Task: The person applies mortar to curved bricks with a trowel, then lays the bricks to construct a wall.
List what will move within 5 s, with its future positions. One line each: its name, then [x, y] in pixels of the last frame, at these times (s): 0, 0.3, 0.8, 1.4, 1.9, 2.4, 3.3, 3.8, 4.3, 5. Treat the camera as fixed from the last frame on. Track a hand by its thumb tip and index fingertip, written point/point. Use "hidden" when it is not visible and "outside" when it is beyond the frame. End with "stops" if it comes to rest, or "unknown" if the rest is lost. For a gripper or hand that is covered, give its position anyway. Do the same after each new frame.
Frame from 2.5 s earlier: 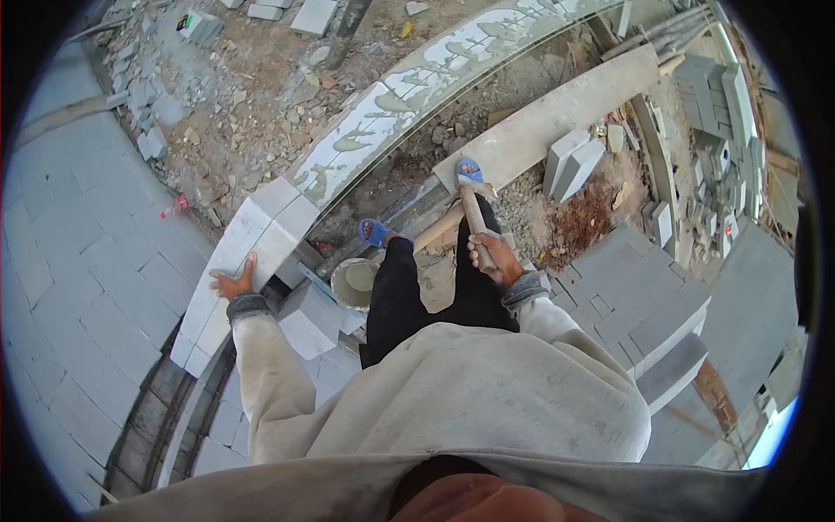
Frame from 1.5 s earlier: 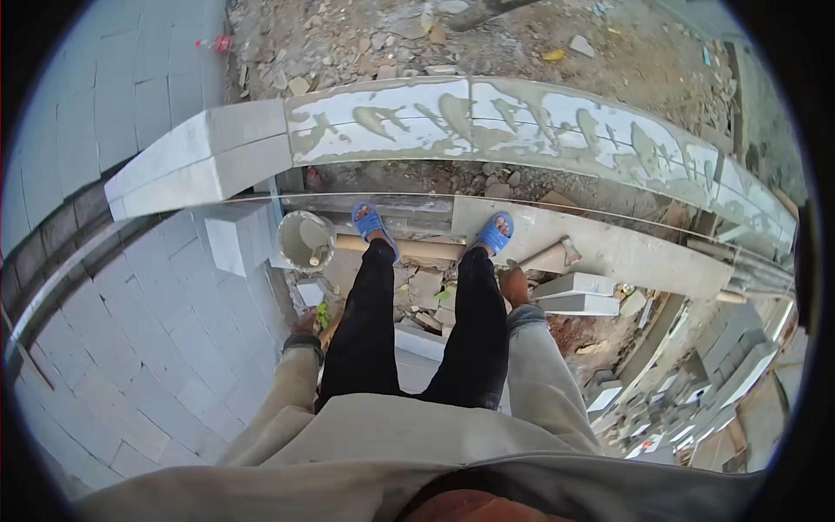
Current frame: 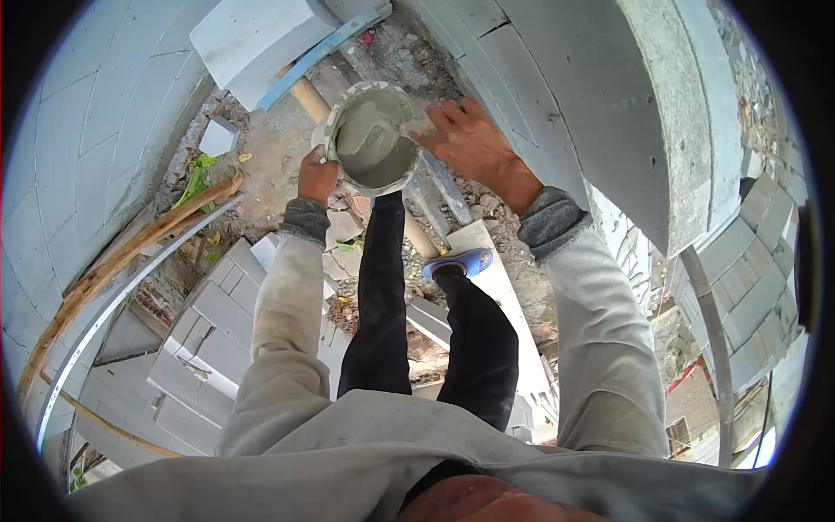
mortar bucket: [373, 137] [426, 181] [525, 249] [551, 285] [492, 244] [407, 223] [451, 242] [469, 242] [539, 282] [500, 255]
wooden-handled trowel: [395, 136] [464, 186] [508, 258] [521, 297] [588, 216] [485, 203] [532, 193] [505, 280] [525, 296] [612, 190]
left hand: [333, 162]/[338, 148] [366, 205]/[377, 183] [462, 270]/[476, 245] [494, 299]/[509, 276] [426, 275]/[438, 249] [343, 258]/[348, 233] [383, 259]/[392, 241] [399, 271]/[410, 244] [469, 299]/[486, 282] [427, 285]/[440, 256]
right hand: [443, 138]/[427, 126] [501, 217]/[495, 192] [520, 304]/[522, 282] [524, 349]/[527, 331] [559, 269]/[571, 254] [470, 235]/[498, 230] [516, 254]/[537, 242] [495, 350]/[508, 328] [528, 354]/[522, 338] [593, 249]/[605, 233]

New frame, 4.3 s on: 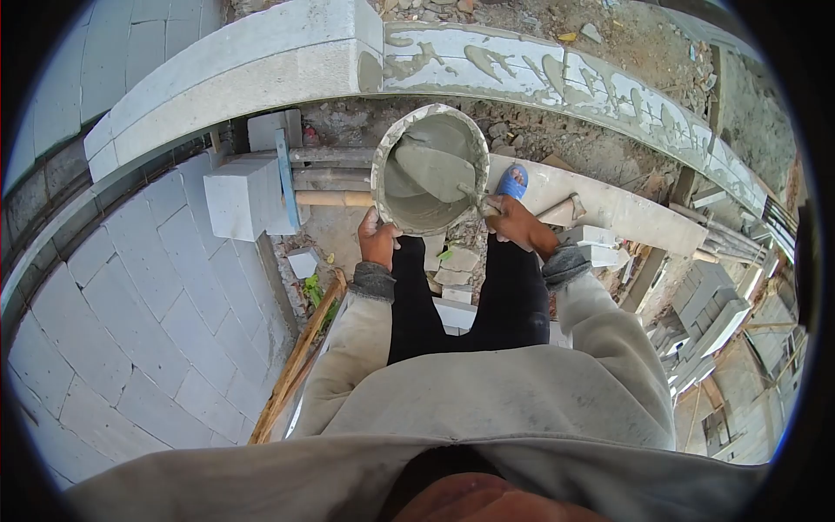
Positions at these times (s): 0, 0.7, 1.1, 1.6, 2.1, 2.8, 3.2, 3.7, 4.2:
mortar bucket: [429, 170] [402, 182] [409, 186] [408, 184] [383, 185] [240, 243] [196, 280] [126, 269] [181, 25]
wooden-handled trowel: [457, 183] [373, 84] [362, 125] [398, 167] [407, 47] [377, 41] [190, 215] [296, 341] [615, 394]
left hand: [392, 225]/[393, 207] [367, 239]/[362, 219] [365, 227]/[367, 220] [374, 232]/[374, 216] [358, 243]/[354, 223] [235, 301]/[225, 281] [206, 337]/[196, 317] [142, 368]/[122, 325] [152, 155]/[143, 136]
right hand: [485, 219]/[478, 212] [350, 144]/[377, 114] [348, 190]/[373, 153] [398, 250]/[414, 208] [336, 109]/[360, 101] [343, 41]/[323, 60] [156, 281]/[171, 274] outside outside

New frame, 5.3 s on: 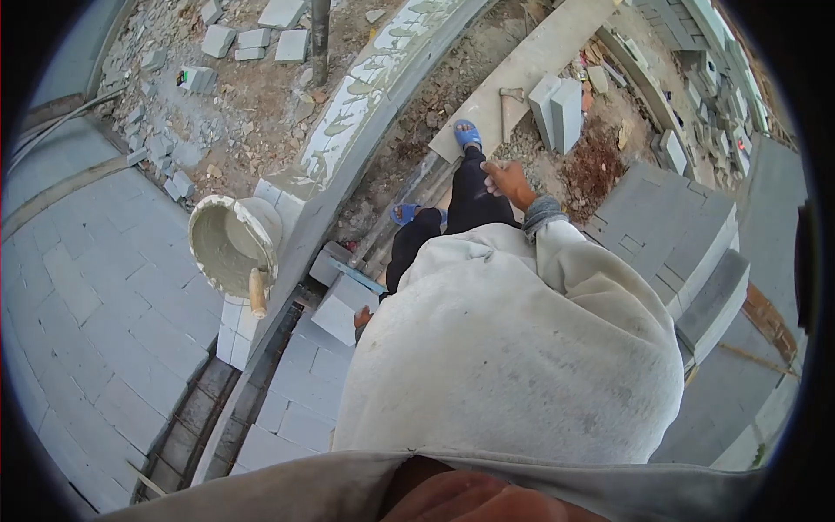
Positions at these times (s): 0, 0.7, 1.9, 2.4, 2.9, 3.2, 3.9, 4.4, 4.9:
long pale concrete block: [568, 115] [567, 104] [592, 152] [634, 140] [460, 35] [366, 32] [360, 86] stops
left hand: [356, 303]/[360, 304] [390, 256]/[385, 262] [468, 123]/[457, 115] [597, 90]/[599, 55] [544, 21]/outside [397, 24]/outside [358, 106]/[328, 77] unknown
right hand: [482, 171]/[488, 182] [567, 92]/[565, 83] [614, 125]/[608, 115] [723, 117]/[717, 88] [646, 28]/outside outside [407, 35]/[370, 23] [407, 42]/[373, 30] [406, 44]/[372, 32]

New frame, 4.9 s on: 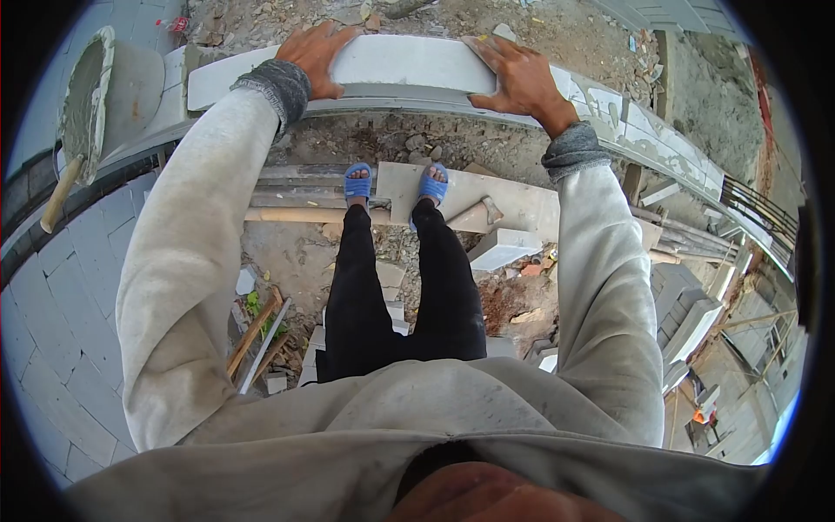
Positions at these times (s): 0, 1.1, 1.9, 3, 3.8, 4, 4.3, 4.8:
wooden-handled hatchet: [475, 213] [475, 213] [475, 213] [475, 213] [476, 213] [476, 213] [476, 213] [494, 221]
long pale concrete block: [391, 69] [321, 74] [313, 72] [401, 61] [437, 72] [448, 74] [465, 71] [469, 81]
left hand: [333, 88]/[354, 29] [329, 93]/[349, 38] [321, 90]/[341, 37] [322, 93]/[350, 33] [351, 69]/[350, 32] [367, 89]/[373, 28] [423, 105]/[448, 53] [422, 91]/[444, 50]
right hand: [476, 94]/[472, 39] [478, 95]/[468, 37] [471, 94]/[452, 33] [516, 91]/[527, 55] [529, 125]/[537, 114] [524, 162]/[535, 149] [456, 219]/[463, 224] [483, 226]/[485, 225]

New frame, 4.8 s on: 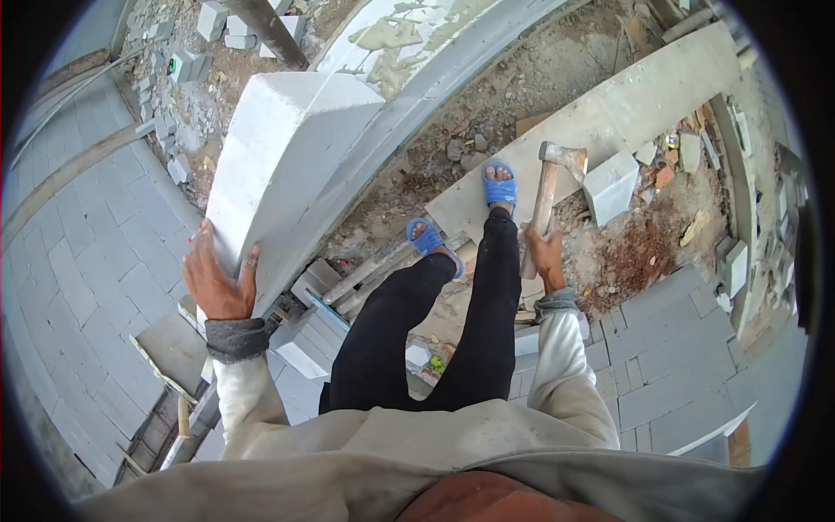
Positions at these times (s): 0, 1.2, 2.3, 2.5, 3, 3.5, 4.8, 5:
wooden-handled hatchet: [547, 196] [280, 215] [203, 306] [202, 310] [566, 169] [470, 72] [575, 152] [575, 152]
long pale concrete block: [277, 176] [266, 226] [251, 230] [264, 215] [268, 226] [265, 224] stops
left hand: [250, 249]/[206, 225] [216, 265]/[249, 254] [217, 297]/[231, 294] [223, 287]/[241, 283] [216, 259]/[248, 248] [213, 259]/[239, 251] [370, 333]/[361, 327] [379, 328]/[372, 317]
right hand: [528, 221]/[534, 214] [292, 295]/[219, 265] [192, 333]/[179, 325] [200, 339]/[180, 327] [531, 256]/[531, 218] [384, 124]/[397, 97] [586, 192]/[589, 176] [594, 175]/[585, 163]

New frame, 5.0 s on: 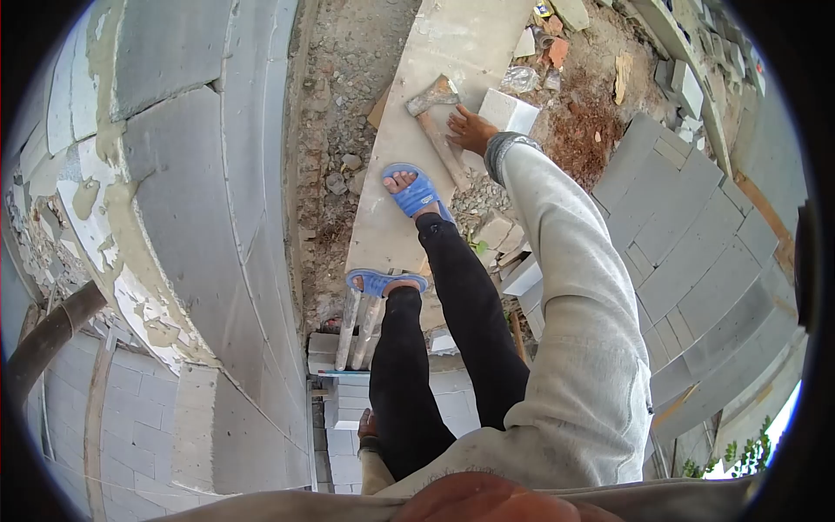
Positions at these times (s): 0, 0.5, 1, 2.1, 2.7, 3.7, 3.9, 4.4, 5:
long pale concrete block: [506, 117] [544, 154] [630, 336] hidden [175, 497] [200, 408] [201, 405] [207, 397] [179, 399]
left hand: [377, 409]/[368, 401] [333, 399]/[326, 395] [493, 416]/[475, 362] unknown
right hand: [471, 148]/[452, 139] [551, 190]/[541, 184] [687, 457]/[710, 444] unknown

